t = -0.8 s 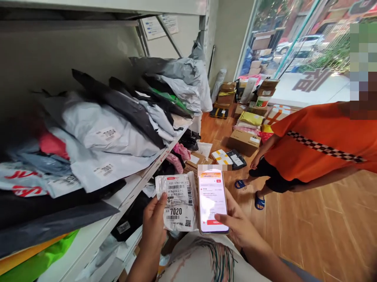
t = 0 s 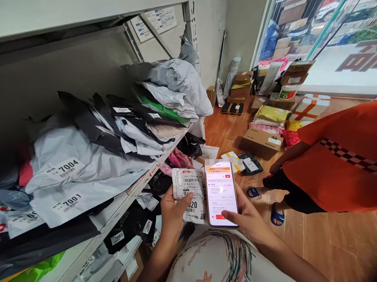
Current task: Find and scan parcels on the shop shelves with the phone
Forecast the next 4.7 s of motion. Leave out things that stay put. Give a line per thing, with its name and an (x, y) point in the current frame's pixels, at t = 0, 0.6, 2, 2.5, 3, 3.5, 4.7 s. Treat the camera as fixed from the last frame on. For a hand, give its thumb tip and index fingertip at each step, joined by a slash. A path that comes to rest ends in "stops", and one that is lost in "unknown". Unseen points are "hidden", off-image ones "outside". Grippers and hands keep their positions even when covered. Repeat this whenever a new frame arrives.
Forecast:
smartphone: (221, 194) (224, 183) (223, 188) (223, 188) (223, 189) (225, 193) (243, 235)
small white parcel labeled 7020: (190, 196) (194, 186) (189, 188) (190, 189) (186, 187) (188, 190) (274, 180)
left hand: (192, 193)/(185, 181) (199, 184)/(187, 174) (197, 187)/(181, 175) (193, 186)/(180, 175) (181, 182)/(173, 174) (177, 185)/(171, 175) (264, 169)/(263, 163)
right hand: (223, 212)/(224, 180) (225, 198)/(226, 170) (226, 207)/(223, 175) (227, 209)/(225, 174) (233, 185)/(225, 176) (236, 189)/(228, 179) (265, 234)/(251, 219)

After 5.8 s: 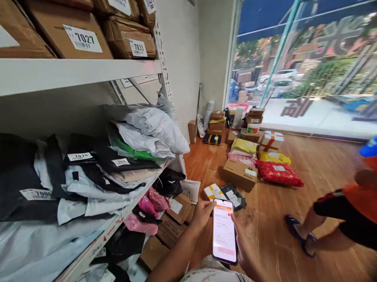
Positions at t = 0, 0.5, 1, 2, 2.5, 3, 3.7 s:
smartphone: (224, 231) (219, 204) (219, 237) (223, 281) hidden hidden (231, 253)
left hand: (217, 201)/(219, 209) (204, 191)/(207, 195) (192, 220)/(205, 224) outside/(212, 262) unknown
right hand: (229, 213)/(220, 215) (216, 190)/(212, 196) (215, 221)/(210, 224) (218, 269)/(214, 255) (243, 259)/(225, 238) (254, 267)/(236, 255) (240, 251)/(231, 250)

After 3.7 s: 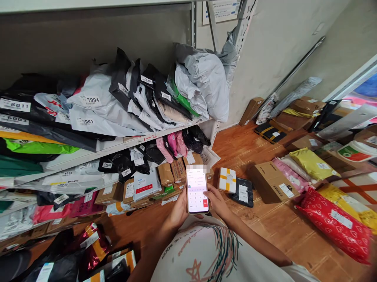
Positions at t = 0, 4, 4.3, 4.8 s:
smartphone: (197, 190) (223, 132) (215, 140) (221, 132)
right hand: (203, 193)/(198, 189) (225, 130)/(219, 131) stops

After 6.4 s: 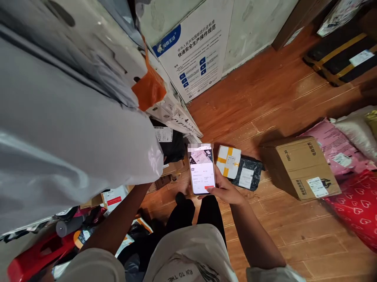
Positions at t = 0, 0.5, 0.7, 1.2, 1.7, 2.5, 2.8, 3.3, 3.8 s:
smartphone: (201, 170) (210, 172) (216, 177) (203, 214) outside hidden hidden hidden outside
right hand: (206, 189)/(205, 162) (216, 194)/(211, 166) (228, 197)/(220, 168) (200, 231)/(206, 207) outside unknown

